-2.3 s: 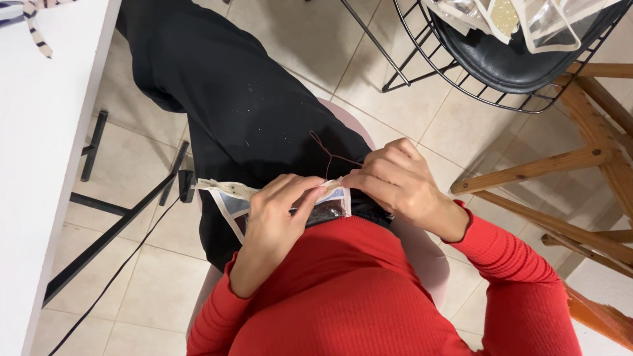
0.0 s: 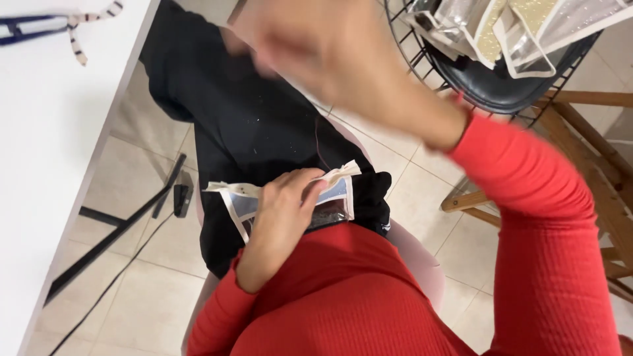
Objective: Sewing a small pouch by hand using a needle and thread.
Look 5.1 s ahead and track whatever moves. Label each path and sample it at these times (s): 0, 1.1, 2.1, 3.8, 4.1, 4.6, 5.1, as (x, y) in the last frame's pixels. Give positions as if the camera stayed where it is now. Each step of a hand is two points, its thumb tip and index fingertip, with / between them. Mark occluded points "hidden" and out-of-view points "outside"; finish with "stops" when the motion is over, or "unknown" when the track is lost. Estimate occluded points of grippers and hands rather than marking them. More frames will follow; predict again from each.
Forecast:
clear pouch with blue panel and cream trim: (289, 205) (292, 203) (293, 205) (287, 193) stops
sewing needle with reddish thread: hidden (330, 169) (326, 168) hidden hidden hidden (320, 159)
left hand: (325, 182)/(325, 176) (324, 181)/(331, 186) (321, 174)/(325, 176) (307, 164)/(303, 162) (307, 162)/(305, 161) stops
right hand: (259, 87)/(272, 96) (334, 161)/(332, 166) (333, 169)/(330, 165) unknown

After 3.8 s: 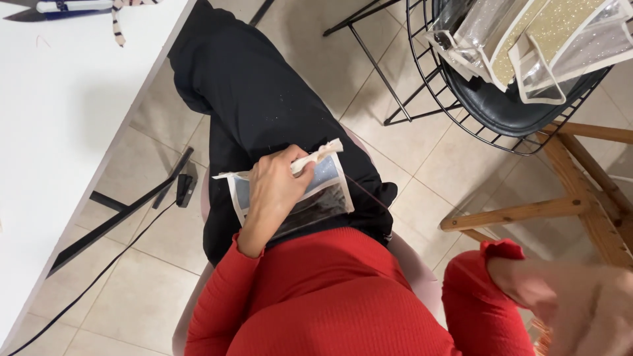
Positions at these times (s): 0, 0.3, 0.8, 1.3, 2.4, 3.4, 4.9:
clear pouch with blue panel and cream trim: (291, 193) (294, 192) (293, 190) (293, 189) (293, 194) (312, 196) (308, 200)
sewing needle with reddish thread: hidden hidden hidden (326, 161) (330, 165) (340, 177) (333, 168)
left hand: (312, 165)/(308, 164) (312, 163)/(310, 162) (309, 163)/(309, 158) (310, 163)/(313, 159) (317, 165)/(319, 163) (336, 180)/(334, 173) (326, 184)/(331, 182)

